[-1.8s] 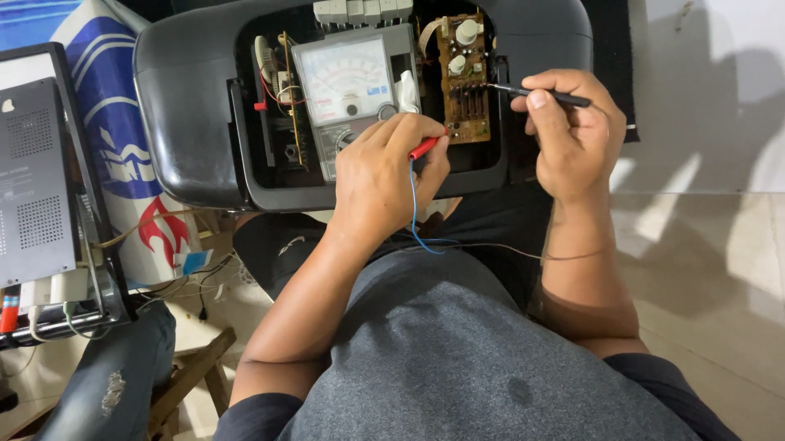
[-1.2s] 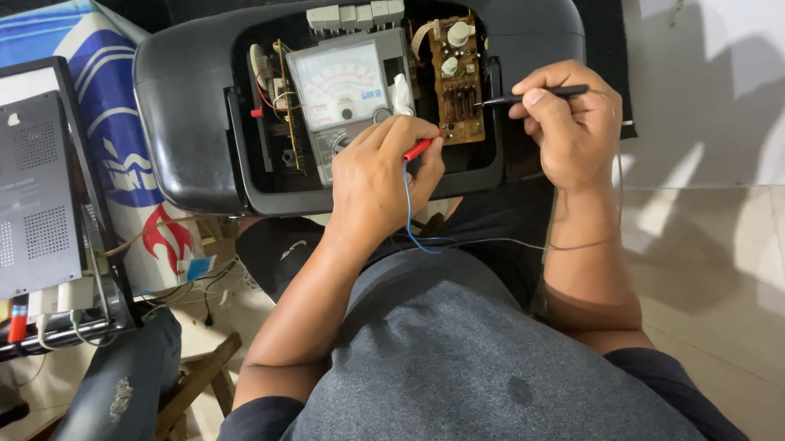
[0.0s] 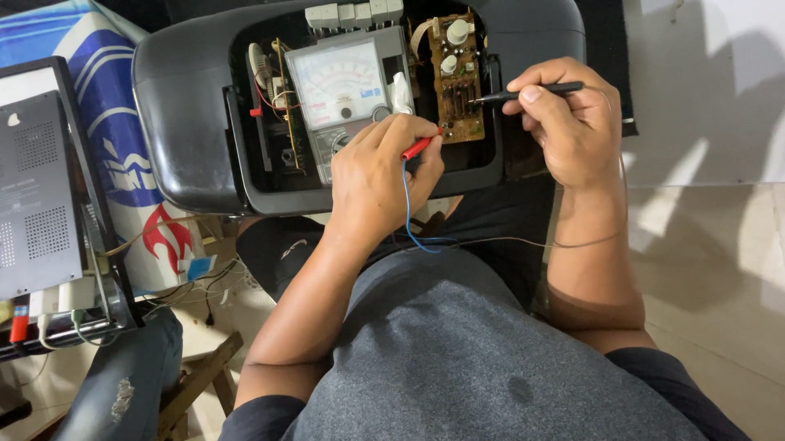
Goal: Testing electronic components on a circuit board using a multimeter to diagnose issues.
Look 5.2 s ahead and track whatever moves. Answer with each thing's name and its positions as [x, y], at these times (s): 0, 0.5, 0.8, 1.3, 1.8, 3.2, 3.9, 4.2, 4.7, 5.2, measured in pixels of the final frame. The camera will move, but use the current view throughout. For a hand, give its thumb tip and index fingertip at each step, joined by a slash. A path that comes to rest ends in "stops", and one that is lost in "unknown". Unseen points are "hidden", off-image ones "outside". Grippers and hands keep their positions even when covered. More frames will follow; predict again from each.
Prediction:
black multimeter probe: [530, 93] [538, 92] [534, 94] [524, 86] [525, 90] [525, 89] [519, 82] [508, 86] [508, 93] [541, 88]
right hand: [527, 84]/[513, 92] [537, 84]/[523, 90] [532, 87]/[520, 93] [523, 82]/[510, 84] [522, 84]/[511, 84] [525, 86]/[509, 82] [519, 76]/[504, 79] [504, 83]/[494, 82] [507, 86]/[492, 90] [543, 80]/[530, 78]

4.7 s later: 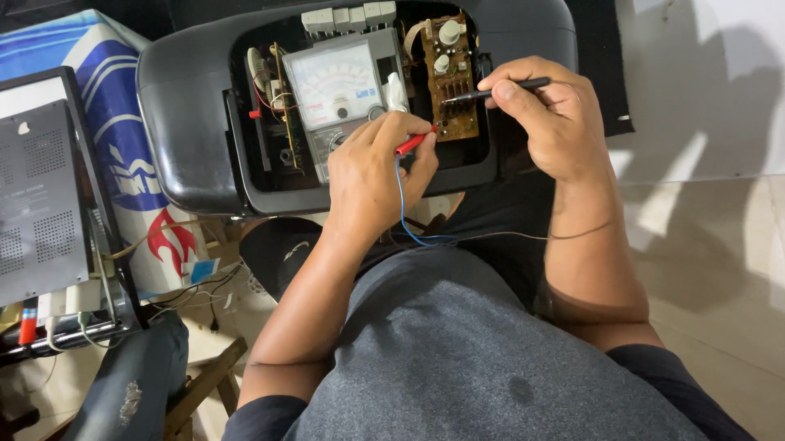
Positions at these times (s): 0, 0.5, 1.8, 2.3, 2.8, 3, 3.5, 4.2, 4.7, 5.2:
black multimeter probe: [499, 91] [532, 85] [538, 88] [548, 77] [558, 66] [562, 61] [548, 78] [546, 97] [539, 102] [539, 88]
red multimeter probe: [412, 143] [413, 142] [423, 131] hidden hidden hidden [432, 122] [425, 148] stops
left hand: [426, 132]/[424, 135] [431, 138]/[422, 135] [437, 139]/[429, 125] [435, 130]/[440, 123] [446, 124]/[446, 114] [445, 122]/[440, 114] [443, 132]/[435, 125] [449, 144]/[444, 136] [448, 139]/[444, 136] [447, 134]/[446, 132]
right hand: [497, 83]/[483, 88] [533, 77]/[521, 76] [532, 71]/[531, 77] unknown

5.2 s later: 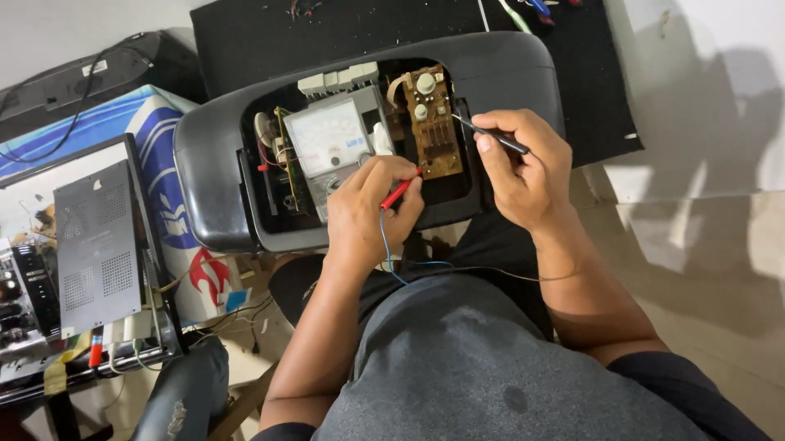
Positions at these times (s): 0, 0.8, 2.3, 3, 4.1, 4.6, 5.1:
black multimeter probe: [493, 135] [462, 115] hidden hidden [490, 108] stops
red multimeter probe: [396, 194] [395, 193] [404, 184] [409, 181] [401, 194] stops
right hand: [483, 129]/[475, 122] [448, 110]/[438, 100] [472, 65]/[481, 39] [458, 93]/[472, 67] [480, 109]/[470, 110] stops

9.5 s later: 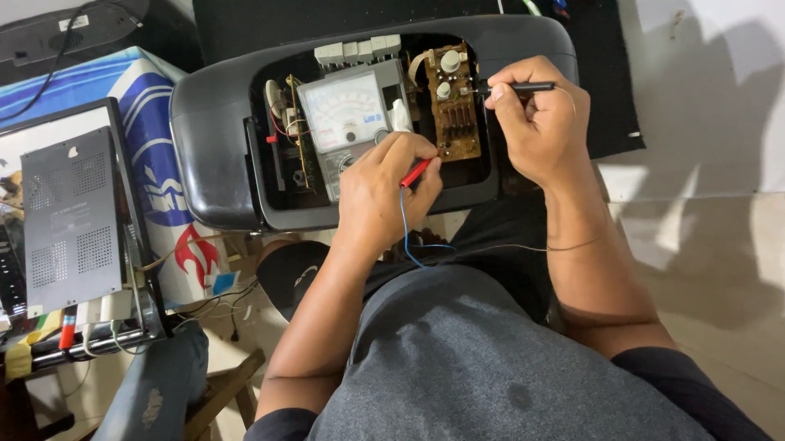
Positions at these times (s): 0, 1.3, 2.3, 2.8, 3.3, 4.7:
black multimeter probe: [512, 88] [500, 83] [495, 83] [499, 82] [499, 82] [507, 90]

